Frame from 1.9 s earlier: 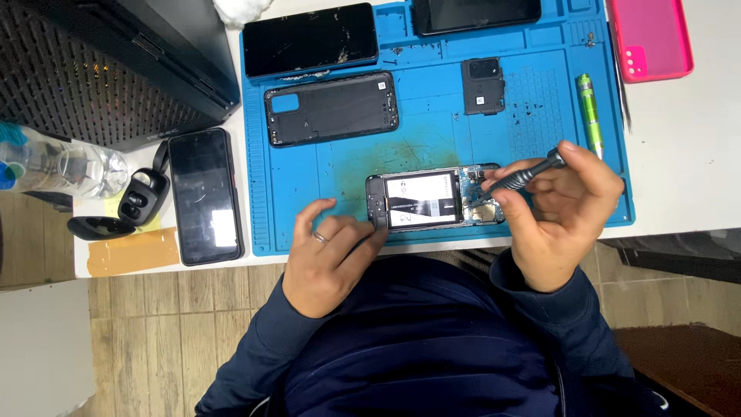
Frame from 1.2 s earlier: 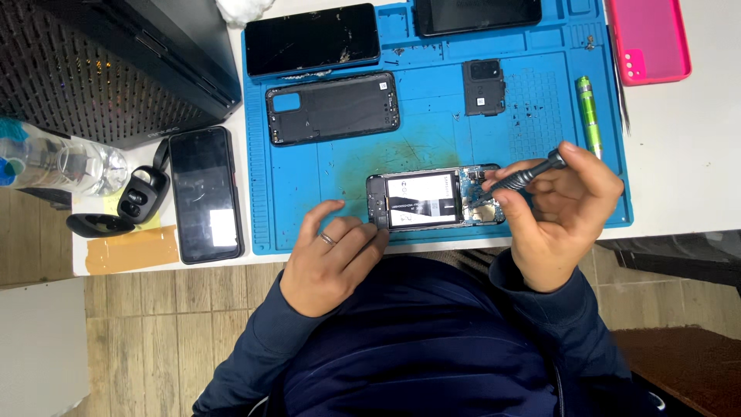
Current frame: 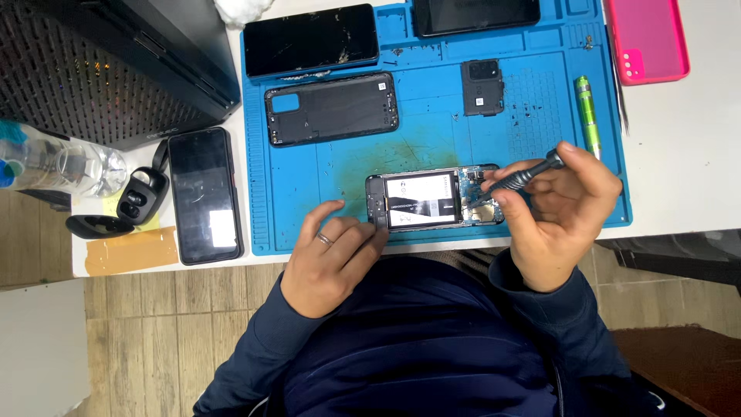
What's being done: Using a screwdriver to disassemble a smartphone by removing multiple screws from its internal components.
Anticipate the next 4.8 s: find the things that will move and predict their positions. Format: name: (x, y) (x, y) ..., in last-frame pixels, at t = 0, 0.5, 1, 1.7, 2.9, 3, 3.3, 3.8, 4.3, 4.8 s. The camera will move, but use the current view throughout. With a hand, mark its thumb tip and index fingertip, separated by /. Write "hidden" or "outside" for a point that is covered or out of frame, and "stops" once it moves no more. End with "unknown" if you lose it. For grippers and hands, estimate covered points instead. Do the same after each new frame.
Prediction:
dark gray precision screwdriver: (518, 180) (518, 180) (518, 179) (517, 180) (517, 180) (517, 181) (498, 194) (412, 204) stops
right hand: (500, 191)/(564, 153) (497, 189)/(562, 154) (498, 191)/(564, 154) (498, 192)/(560, 155) (498, 190)/(560, 156) (499, 191)/(563, 155) (482, 201)/(543, 165) (400, 220)/(433, 180) stops

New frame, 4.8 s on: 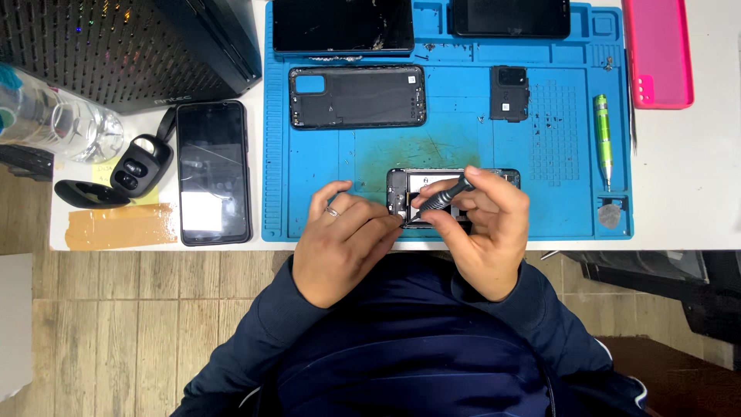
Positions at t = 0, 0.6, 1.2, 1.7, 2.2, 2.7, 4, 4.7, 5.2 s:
dark gray precision screwdriver: (442, 198) (441, 204) (436, 220) (429, 229) (427, 226) (426, 225) (439, 220) (488, 193) (460, 200)
right hand: (427, 210)/(471, 174) (427, 218)/(470, 176) (430, 231)/(457, 203) (421, 242)/(436, 225) (425, 236)/(434, 220) (416, 239)/(435, 222) (423, 230)/(457, 208) (478, 196)/(553, 160) (440, 213)/(502, 168)

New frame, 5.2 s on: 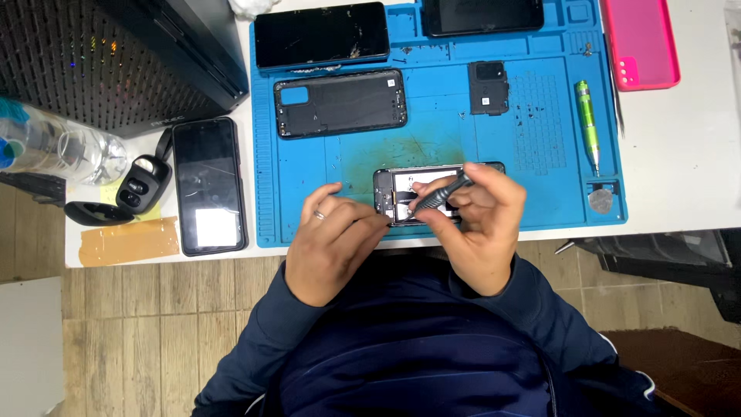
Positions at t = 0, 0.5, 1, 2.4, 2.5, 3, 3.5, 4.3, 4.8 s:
dark gray precision screwdriver: (439, 196) (423, 204) (414, 218) (513, 192) (515, 191) (505, 193) (504, 191) (636, 145) (637, 155)
left hand: (385, 227)/(386, 225) (383, 226)/(382, 223) (383, 225)/(380, 226) (367, 175)/(372, 178) (356, 172)/(360, 175) (329, 159)/(335, 156) (371, 187)/(364, 174) (421, 215)/(416, 168) (436, 193)/(443, 140)
right hand: (422, 210)/(475, 161) (409, 217)/(449, 171) (399, 231)/(425, 211) (485, 201)/(559, 167) (490, 200)/(563, 166) (489, 207)/(555, 163) (492, 208)/(550, 163) (615, 151)/(701, 132) (622, 158)/(703, 135)

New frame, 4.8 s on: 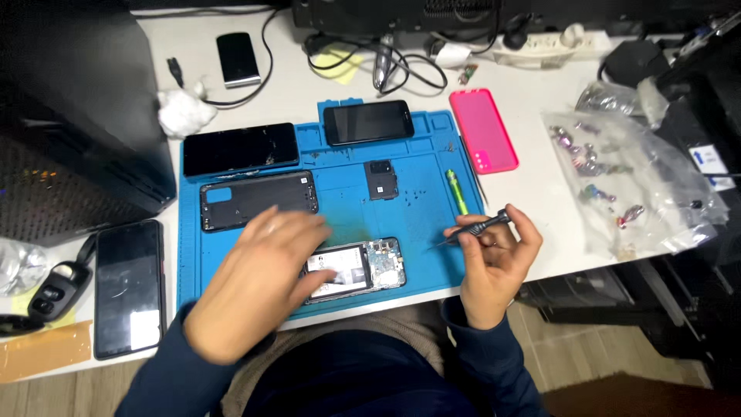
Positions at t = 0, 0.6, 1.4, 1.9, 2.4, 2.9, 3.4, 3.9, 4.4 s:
dark gray precision screwdriver: (475, 228) (478, 235) (477, 236) (475, 236) (474, 236) (470, 235) (443, 233) (433, 225) (429, 229)
small black motherboard cover: (381, 180) (384, 186) (390, 267) (388, 266) (386, 262) (384, 262) (387, 260) stops
left hand: (334, 274)/(333, 232) (374, 205)/(374, 172) (378, 296)/(384, 257) (376, 297)/(381, 259) (397, 309)/(404, 273) (396, 308)/(402, 277) (395, 302)/(403, 276) (397, 290)/(397, 269) (394, 281)/(394, 266)
right hand: (466, 231)/(508, 210) (466, 239)/(508, 214) (466, 237)/(513, 215) (465, 237)/(513, 214) (464, 238)/(511, 214) (460, 237)/(506, 213) (433, 238)/(470, 208) (425, 231)/(454, 204) (420, 240)/(450, 212)

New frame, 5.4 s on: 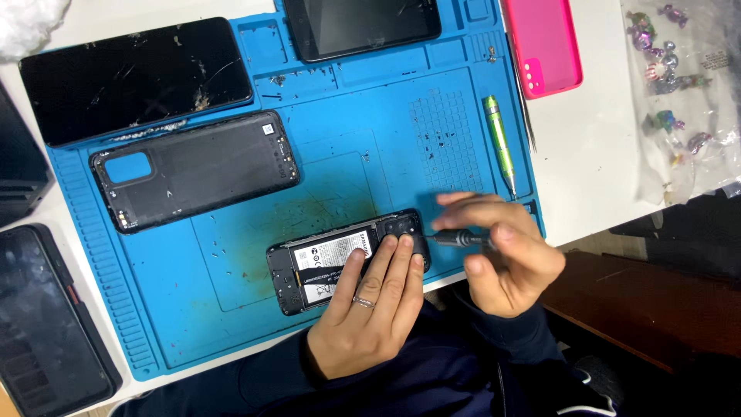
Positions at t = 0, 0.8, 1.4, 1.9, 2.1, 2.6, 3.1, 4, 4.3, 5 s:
dark gray precision screwdriver: (463, 239) (468, 234) (464, 245) (458, 244) (472, 224) (513, 215) (496, 206) (503, 207) (502, 209) (509, 214)
left hand: (420, 292)/(419, 257) (416, 287)/(419, 257) (418, 285)/(417, 255) (415, 289)/(416, 258) (414, 287)/(419, 260) (428, 340)/(405, 327) (296, 328)/(316, 307) (191, 248)/(186, 238) (205, 252)/(210, 254) (433, 295)/(430, 296)
right hand: (473, 261)/(504, 238) (475, 245)/(523, 223) (463, 244)/(499, 233) (448, 253)/(504, 250) (466, 231)/(514, 208) (521, 221)/(581, 186) (482, 211)/(557, 170) (489, 213)/(573, 173) (484, 212)/(567, 173) (494, 227)/(571, 176)

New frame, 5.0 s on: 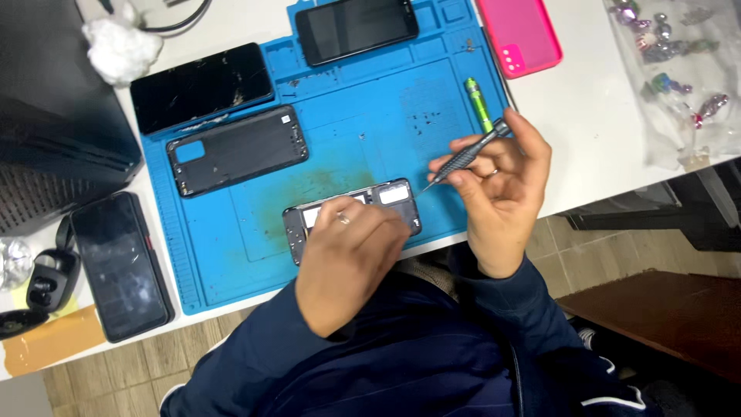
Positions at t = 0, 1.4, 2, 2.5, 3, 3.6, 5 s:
dark gray precision screwdriver: (465, 156) (466, 178) (450, 201) (449, 203) (447, 214) (437, 212) (441, 216)
left hand: (406, 232)/(404, 234) (412, 245)/(415, 237) (406, 247)/(407, 237) (406, 249)/(407, 237) (405, 248)/(408, 236) (403, 244)/(406, 236) (406, 251)/(405, 238)
right hand: (454, 169)/(512, 116) (452, 193)/(513, 142) (443, 212)/(480, 166) (441, 215)/(478, 171) (445, 222)/(472, 192) (445, 221)/(461, 195) (442, 223)/(463, 194)

